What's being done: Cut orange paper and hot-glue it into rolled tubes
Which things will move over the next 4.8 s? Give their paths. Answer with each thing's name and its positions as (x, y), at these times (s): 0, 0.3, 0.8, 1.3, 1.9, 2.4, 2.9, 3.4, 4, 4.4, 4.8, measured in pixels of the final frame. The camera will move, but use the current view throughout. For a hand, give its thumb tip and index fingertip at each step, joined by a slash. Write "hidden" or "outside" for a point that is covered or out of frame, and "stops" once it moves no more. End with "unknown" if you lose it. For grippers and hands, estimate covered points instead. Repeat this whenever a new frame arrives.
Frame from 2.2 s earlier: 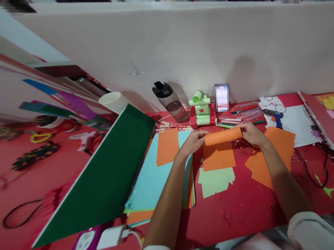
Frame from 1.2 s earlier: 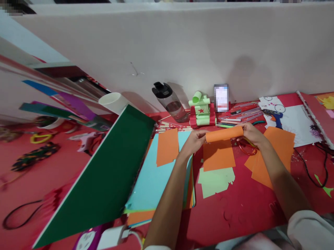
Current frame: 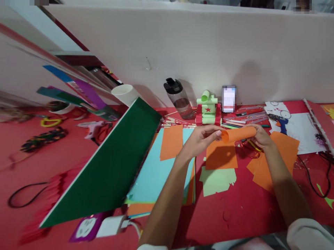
orange paper sheet: (239, 134) (238, 132) (238, 134) (238, 134) (237, 134) (239, 134) (237, 135) (238, 136) (237, 142) (241, 145) (246, 141)
left hand: (223, 133)/(225, 135) (225, 135)/(222, 139) (220, 137)/(218, 143) (219, 137)/(219, 144) (219, 137)/(216, 144) (223, 134)/(221, 143) (220, 136)/(218, 141) (219, 139)/(218, 145) (218, 149)/(216, 154) (226, 154)/(223, 154) (225, 150)/(227, 148)
right hand: (244, 133)/(243, 130) (245, 133)/(244, 129) (245, 133)/(242, 127) (244, 134)/(244, 129) (244, 134)/(243, 129) (245, 134)/(245, 129) (245, 135)/(243, 130) (245, 135)/(244, 130) (244, 139)/(243, 135) (246, 142)/(247, 140) (247, 137)/(248, 135)

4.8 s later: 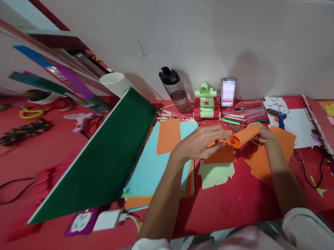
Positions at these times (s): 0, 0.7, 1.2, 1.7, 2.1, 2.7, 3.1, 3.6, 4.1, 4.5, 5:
orange paper sheet: (246, 135) (241, 140) (242, 140) (238, 133) (218, 112) (215, 110) stops
teal-handled pliers: hidden hidden hidden hidden (262, 122) (251, 127) (252, 127) (254, 128) (254, 128) (255, 128) (262, 125)
left hand: (225, 143)/(227, 142) (227, 149)/(222, 152) (231, 151)/(225, 155) (227, 144)/(223, 148) (213, 127)/(211, 131) stops
right hand: (246, 131)/(247, 130) (249, 136)/(247, 135) (249, 137)/(246, 135) (247, 125)/(245, 124) (243, 124)/(243, 124) (253, 126)/(251, 125) (251, 130)/(249, 127) (255, 128)/(251, 129) (258, 125)/(253, 124) (253, 122)/(251, 122) (240, 132)/(239, 128)

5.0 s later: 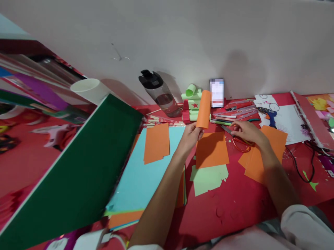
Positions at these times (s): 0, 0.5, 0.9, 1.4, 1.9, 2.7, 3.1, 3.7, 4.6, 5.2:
light green pen: (221, 123) (221, 123) (221, 123) (220, 123) (223, 125) (230, 121) (232, 117) (233, 114) (215, 137) (215, 137)
right hand: (233, 132)/(231, 128) (231, 137)/(230, 132) (229, 127)/(228, 125) (230, 127)/(229, 123) (230, 126)/(230, 124) (229, 121)/(227, 119) (231, 121)/(227, 120) (232, 117)/(229, 118) (214, 136)/(208, 133) (213, 135)/(208, 131)

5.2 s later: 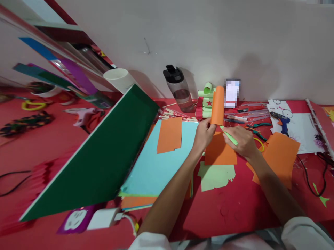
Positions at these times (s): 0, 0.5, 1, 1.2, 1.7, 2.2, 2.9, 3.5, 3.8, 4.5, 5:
orange paper sheet: (218, 106) (218, 106) (218, 106) (218, 106) (218, 107) (218, 106) (234, 122) (237, 125) (235, 127) (229, 140) (222, 149)
light green pen: (230, 136) (229, 136) (229, 137) (228, 136) (229, 138) (229, 137) (262, 114) (257, 119) (256, 118) (248, 123) (249, 125)
left hand: (216, 124)/(214, 128) (215, 124)/(214, 129) (216, 124)/(214, 129) (216, 124)/(214, 128) (215, 124)/(214, 128) (216, 125)/(214, 129) (224, 137)/(224, 141) (224, 125)/(224, 115) (222, 123)/(222, 126) (215, 132)/(215, 122) (206, 140)/(207, 134)
right hand: (225, 135)/(221, 130) (225, 135)/(220, 130) (225, 135)/(221, 130) (225, 135)/(220, 130) (224, 136)/(221, 133) (225, 135)/(221, 132) (250, 116)/(253, 108) (247, 122)/(250, 116) (250, 118)/(251, 115) (239, 131)/(243, 125) (243, 128)/(242, 126)

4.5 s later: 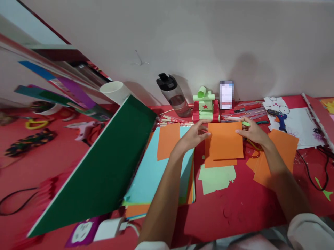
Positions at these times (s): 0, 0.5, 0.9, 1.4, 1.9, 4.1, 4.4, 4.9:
orange paper sheet: (225, 141) (220, 150) (222, 152) (222, 152) (222, 152) (223, 152) (217, 151) (209, 160)
orange paper sheet: (220, 162) hidden hidden hidden hidden (208, 163) (215, 161) (229, 159)
light green pen: (244, 123) (246, 124) (239, 128) (234, 127) (237, 126) (230, 126) (231, 128) (226, 131)
left hand: (212, 134)/(212, 124) (204, 142)/(206, 137) (206, 141)/(208, 136) (220, 135)/(220, 133) (218, 129)/(215, 129) (215, 147)/(217, 128) (212, 143)/(212, 128) (215, 143)/(212, 144)
right hand: (235, 131)/(240, 125) (241, 128)/(239, 126) (237, 130)/(235, 129) (226, 133)/(228, 132) (238, 125)/(225, 125) (226, 148)/(227, 138) (222, 143)/(226, 136) (220, 143)/(226, 137)

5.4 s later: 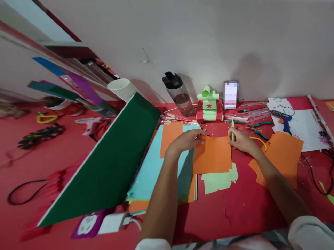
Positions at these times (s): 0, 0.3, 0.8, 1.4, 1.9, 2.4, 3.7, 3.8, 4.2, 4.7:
orange paper sheet: (211, 155) (212, 153) (215, 154) (214, 154) (217, 151) (218, 149) (227, 134) stops
orange paper sheet: (230, 157) (219, 159) stops
light green pen: (233, 131) (234, 129) (234, 130) (233, 129) (239, 130) (242, 128) (251, 124) stops
left hand: (203, 142)/(205, 138) (202, 141)/(205, 134) (204, 145)/(207, 139) (201, 143)/(204, 136) (204, 140)/(207, 133) (208, 132)/(205, 137) unknown
right hand: (229, 142)/(231, 137) (232, 139)/(231, 136) (232, 138)/(229, 134) (229, 140)/(229, 135) (231, 135)/(236, 131) (233, 133)/(240, 130) (240, 122)/(248, 124) stops

